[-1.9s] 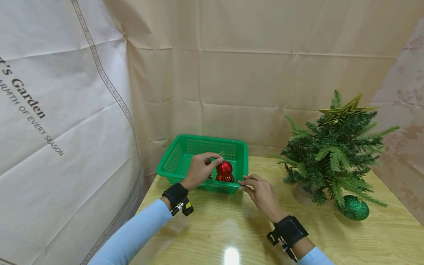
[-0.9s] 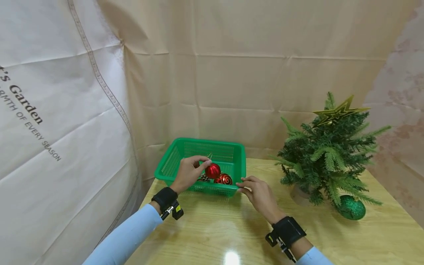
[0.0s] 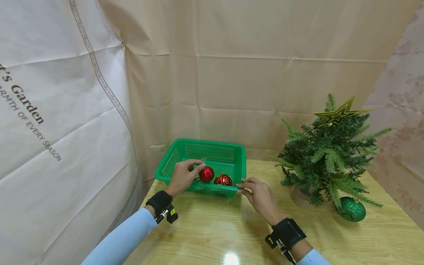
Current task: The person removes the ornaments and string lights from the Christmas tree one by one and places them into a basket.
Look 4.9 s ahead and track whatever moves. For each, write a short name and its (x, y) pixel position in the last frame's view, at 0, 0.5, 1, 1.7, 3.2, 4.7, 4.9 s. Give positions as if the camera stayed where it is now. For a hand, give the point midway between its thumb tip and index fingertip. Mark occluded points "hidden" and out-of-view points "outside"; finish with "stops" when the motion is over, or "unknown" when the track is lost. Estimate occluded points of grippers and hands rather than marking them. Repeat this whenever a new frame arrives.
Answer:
small red ball ornament: (207, 174) (202, 174) (198, 173) (194, 172) (183, 174) (179, 175) (179, 175)
left hand: (206, 166) (201, 165) (197, 165) (192, 164) (183, 168) (222, 175) (250, 181)
right hand: (238, 189) (238, 189) (239, 189) (238, 189) (238, 189) (269, 196) (301, 195)

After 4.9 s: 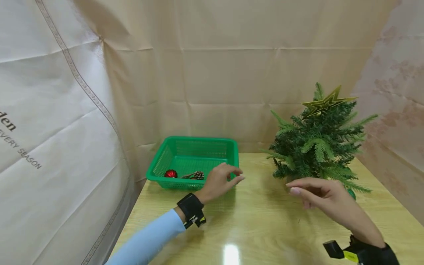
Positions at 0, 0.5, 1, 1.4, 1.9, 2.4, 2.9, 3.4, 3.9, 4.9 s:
large green glitter ball ornament: (352, 194) (352, 194) (352, 194) (352, 194) (352, 194) (352, 194) (339, 194) (340, 196) (342, 196) (360, 192)
left hand: (243, 176) (277, 177) (274, 177) (274, 178) stops
right hand: (293, 187) (357, 175) (363, 179) (347, 187) (349, 183) (352, 184) (351, 185) (359, 185) (358, 179) (379, 171)

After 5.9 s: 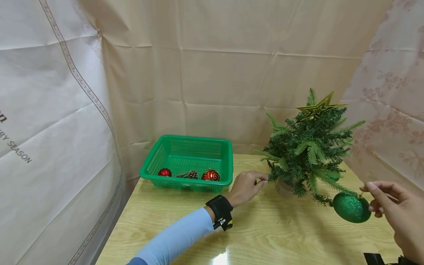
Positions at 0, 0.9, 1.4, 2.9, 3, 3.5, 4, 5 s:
large green glitter ball ornament: (352, 207) (340, 213) (320, 210) (278, 203) (277, 203) (264, 198) (243, 183) (225, 168)
left hand: (268, 181) (269, 182) (270, 182) (283, 192) (281, 192) (267, 187) (245, 173) (224, 156)
right hand: (367, 185) (356, 191) (334, 187) (284, 183) (282, 183) (277, 182) (260, 187) (228, 184)

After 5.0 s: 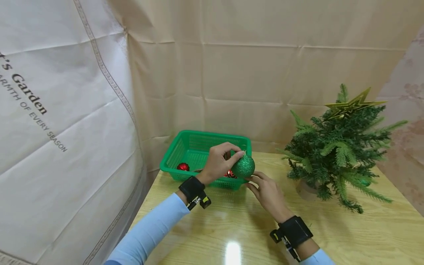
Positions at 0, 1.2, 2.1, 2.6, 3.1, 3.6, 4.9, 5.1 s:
large green glitter ball ornament: (243, 166) (230, 165) (218, 163) (215, 162) (213, 161) (210, 163) (204, 163) (202, 163)
left hand: (243, 154) (228, 153) (218, 151) (214, 150) (212, 150) (209, 151) (202, 152) (201, 152)

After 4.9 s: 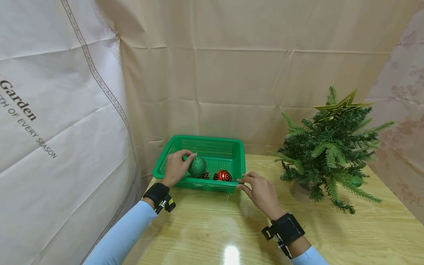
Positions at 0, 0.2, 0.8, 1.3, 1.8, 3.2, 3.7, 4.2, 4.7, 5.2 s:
left hand: (196, 155) (195, 155) (194, 155) (191, 155) (190, 156) (252, 155) (271, 154) (270, 157) stops
right hand: (238, 185) (238, 185) (238, 185) (238, 185) (238, 185) (314, 189) (399, 171) (366, 171) (366, 173) (364, 169)

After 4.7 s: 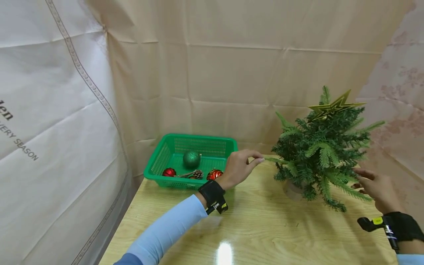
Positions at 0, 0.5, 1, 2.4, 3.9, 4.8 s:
small shiny green ball ornament: (348, 177) (350, 178) (359, 174) (379, 187) (375, 190) (317, 194)
right hand: (357, 172) (355, 168) (370, 160) (394, 169) (392, 165) (330, 175)

